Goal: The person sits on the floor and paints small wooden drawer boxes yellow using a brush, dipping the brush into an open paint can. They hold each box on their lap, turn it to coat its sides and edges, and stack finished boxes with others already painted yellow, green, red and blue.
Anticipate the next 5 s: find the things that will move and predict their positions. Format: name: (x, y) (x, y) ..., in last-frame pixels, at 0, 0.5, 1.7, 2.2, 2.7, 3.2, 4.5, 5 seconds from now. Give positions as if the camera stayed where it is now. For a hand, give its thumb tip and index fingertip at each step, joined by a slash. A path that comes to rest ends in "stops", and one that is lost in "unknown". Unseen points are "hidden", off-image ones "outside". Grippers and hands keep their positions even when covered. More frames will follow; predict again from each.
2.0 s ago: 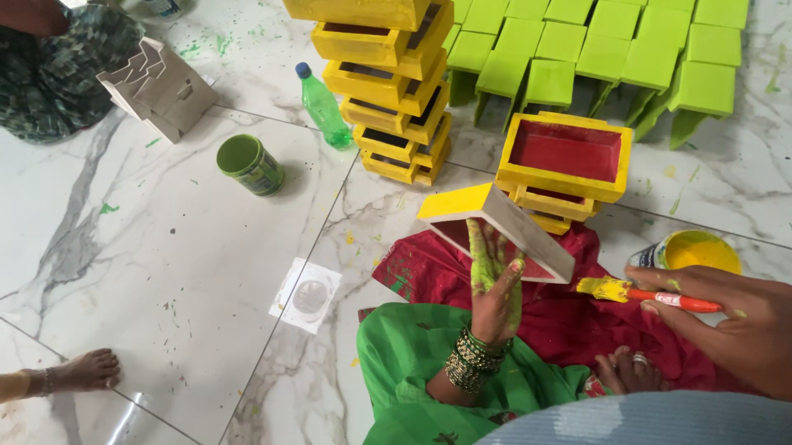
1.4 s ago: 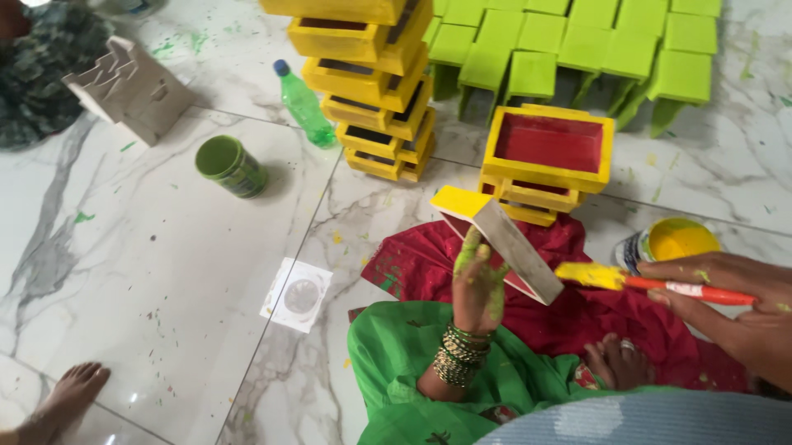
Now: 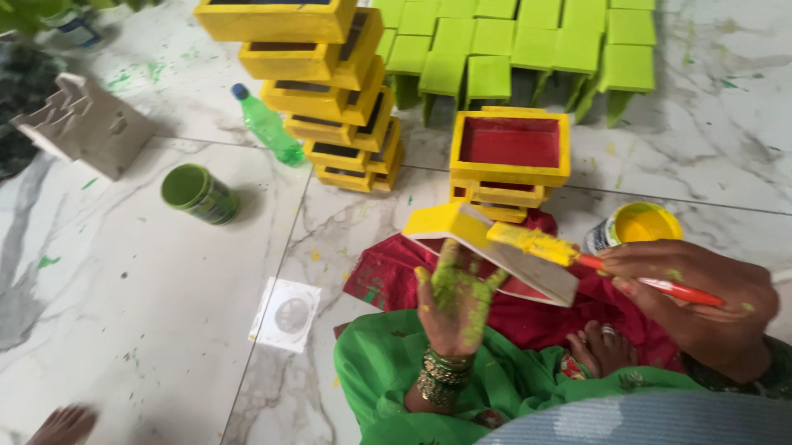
wooden box with yellow sides and red inside: (490, 252) (501, 256) (512, 261) (480, 248) (484, 245) (478, 246) (480, 248) (505, 264)
paintbrush with orange-red handle: (594, 262) (592, 269) (605, 264) (599, 283) (605, 261) (631, 277) (660, 365) (721, 411)
left hand: (416, 272)/(463, 230) (422, 268)/(470, 229) (431, 276)/(481, 232) (384, 268)/(430, 222) (406, 268)/(449, 223) (414, 268)/(452, 225) (419, 281)/(450, 236) (437, 299)/(468, 244)
right hand: (626, 273)/(621, 259) (622, 286)/(612, 270) (639, 286)/(631, 266) (629, 301)/(612, 281) (641, 283)/(626, 265) (655, 291)/(639, 278) (588, 350)/(605, 329) (569, 346)/(577, 318)

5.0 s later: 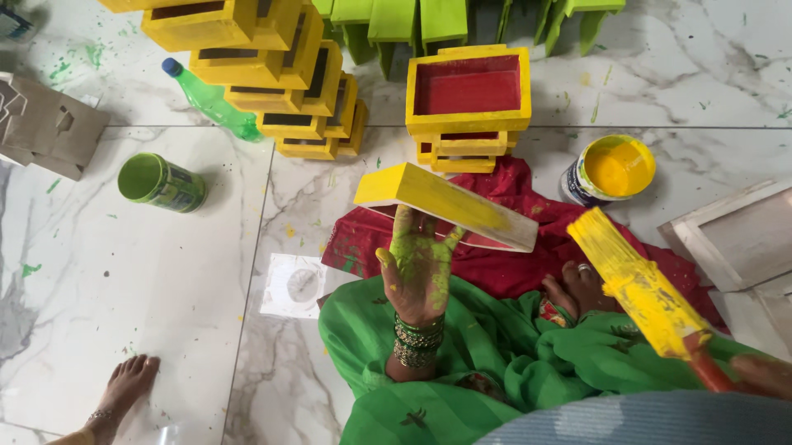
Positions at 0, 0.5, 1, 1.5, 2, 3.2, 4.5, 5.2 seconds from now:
wooden box with yellow sides and red inside: (445, 209) (468, 202) (445, 182) (432, 176) (428, 182) (442, 180) (437, 177) (431, 176)
paintbrush with orange-red handle: (678, 328) (782, 240) (645, 160) (623, 156) (674, 165) (581, 179) (588, 182) (576, 205)
left hand: (375, 254)/(409, 194) (388, 265)/(414, 183) (373, 229)/(397, 160) (363, 217)/(393, 161) (360, 224)/(393, 166) (374, 225)/(410, 172) (378, 231)/(410, 170) (358, 226)/(394, 166)
right hand: (534, 283)/(541, 255) outside/(784, 251) (648, 163)/(645, 155) (622, 154)/(626, 145) (696, 165)/(704, 157) (601, 185)/(602, 172) (604, 188)/(606, 175) (589, 208)/(582, 197)

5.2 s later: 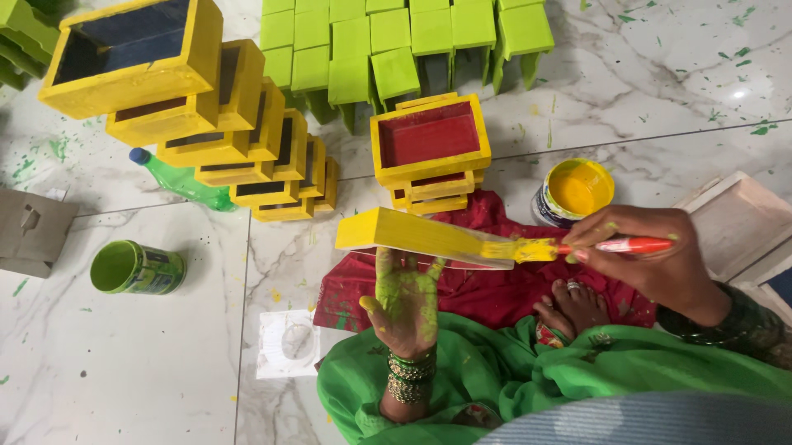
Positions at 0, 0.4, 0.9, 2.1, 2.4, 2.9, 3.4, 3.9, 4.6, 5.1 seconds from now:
wooden box with yellow sides and red inside: (424, 239) (449, 243) (415, 239) (404, 234) (424, 238) (396, 236) (381, 238) (383, 238) (429, 242) (388, 239)
paintbrush with orange-red handle: (572, 248) (531, 236) (582, 247) (570, 244) (520, 252) (575, 242) (568, 240) (552, 253) (534, 257) (576, 242)
left hand: (360, 304)/(386, 232) (372, 303)/(403, 233) (323, 301)/(354, 229) (314, 299)/(341, 228) (328, 297)/(359, 230) (302, 300)/(330, 231) (284, 303)/(316, 231) (286, 302)/(317, 234) (336, 312)/(367, 235) (297, 311)/(324, 238)
right hand: (584, 250)/(576, 240) (549, 245)/(546, 236) (592, 251)/(586, 242) (583, 254)/(576, 243) (541, 267)/(529, 254) (597, 252)/(583, 239) (591, 247)/(579, 236) (572, 262)/(562, 251) (553, 266)/(542, 258) (600, 253)/(588, 240)

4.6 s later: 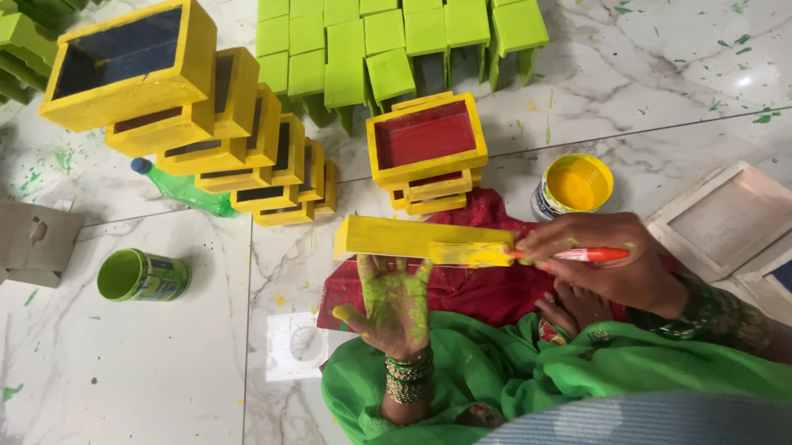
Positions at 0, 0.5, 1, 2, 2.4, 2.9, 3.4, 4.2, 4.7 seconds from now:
wooden box with yellow sides and red inside: (423, 242) (384, 240) (363, 241) (405, 256) (402, 248) (419, 252) (427, 254) (427, 252) (419, 252)
paintbrush with orange-red handle: (526, 255) (567, 239) (570, 234) (570, 230) (527, 252) (497, 247) (492, 252) (516, 255) (587, 194)
left hand: (333, 314)/(363, 237) (296, 314)/(321, 241) (273, 301)/(299, 243) (333, 283)/(384, 241) (337, 288)/(378, 247) (337, 287)/(387, 245) (345, 287)/(395, 246) (351, 286)/(397, 248) (352, 281)/(386, 257)
right hand: (545, 264)/(533, 255) (591, 249)/(579, 236) (597, 243)/(586, 230) (599, 242)/(590, 231) (548, 263)/(542, 245) (518, 257)/(513, 242) (515, 259)/(508, 246) (543, 267)/(535, 255) (599, 203)/(600, 186)

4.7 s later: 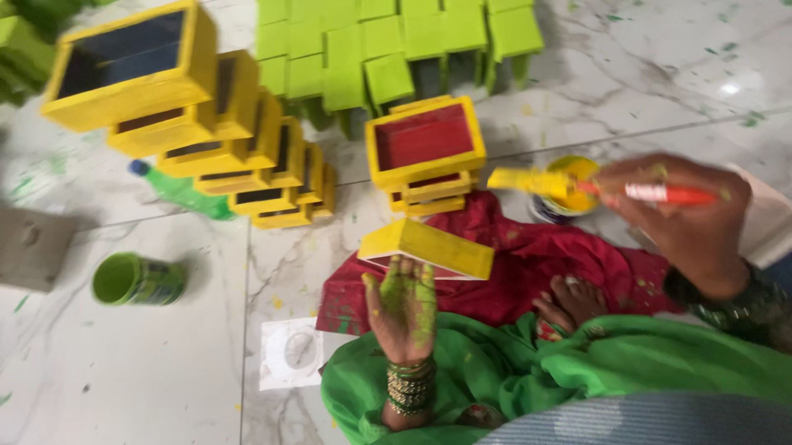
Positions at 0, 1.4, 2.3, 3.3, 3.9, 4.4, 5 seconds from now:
wooden box with yellow sides and red inside: (426, 250) (410, 244) (409, 244) (400, 241) (432, 241) (436, 248) (437, 247)
paintbrush with orange-red handle: (596, 188) (598, 179) (602, 179) (653, 187) (578, 231) (514, 255) (521, 256)
left hand: (359, 279)/(393, 255) (347, 283)/(377, 249) (353, 288)/(377, 251) (356, 286)/(374, 248) (369, 285)/(402, 243) (369, 297)/(406, 252) (372, 295)/(410, 247)
right hand: (608, 197)/(610, 180) (584, 175)/(589, 170) (598, 173)/(605, 172) (652, 197)/(644, 186) (601, 241)/(602, 228) (538, 270)/(528, 253) (547, 268)/(539, 255)

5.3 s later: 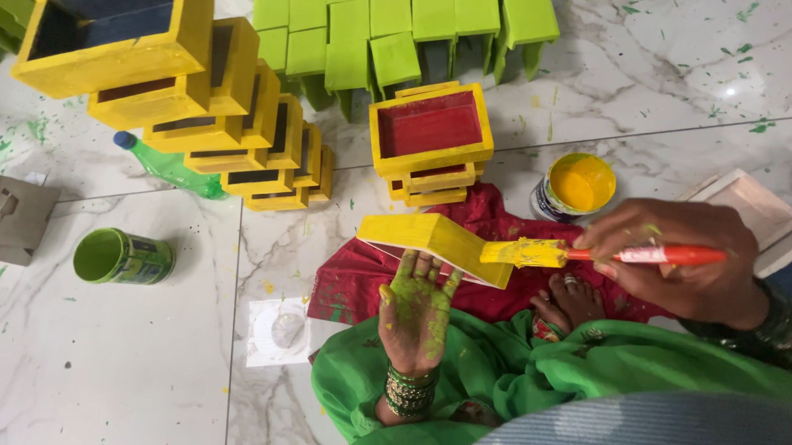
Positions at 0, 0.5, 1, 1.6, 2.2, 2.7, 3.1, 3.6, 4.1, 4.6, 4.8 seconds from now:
wooden box with yellow sides and red inside: (436, 248) (445, 250) (460, 254) (473, 259) (477, 261) (471, 257) (467, 255) (459, 259) (434, 251) stops
paintbrush with orange-red handle: (594, 255) (558, 266) (551, 219) (550, 205) (555, 216) (563, 207) (573, 230) (576, 236) (529, 286) (522, 273) (514, 284)
left hand: (379, 289)/(415, 243) (389, 285)/(426, 244) (400, 286)/(439, 245) (424, 299)/(459, 248) (424, 298)/(462, 248) (414, 294)/(455, 244) (409, 291)/(451, 246) (383, 285)/(428, 244) (345, 286)/(395, 244) stops
right hand: (604, 261)/(601, 249) (571, 278)/(560, 256) (556, 234)/(559, 221) (551, 218)/(549, 208) (562, 227)/(560, 219) (572, 218)/(569, 208) (576, 236)/(579, 228) (578, 246)/(583, 232) (561, 307)/(541, 290) (549, 298)/(529, 277) (543, 305)/(519, 288)

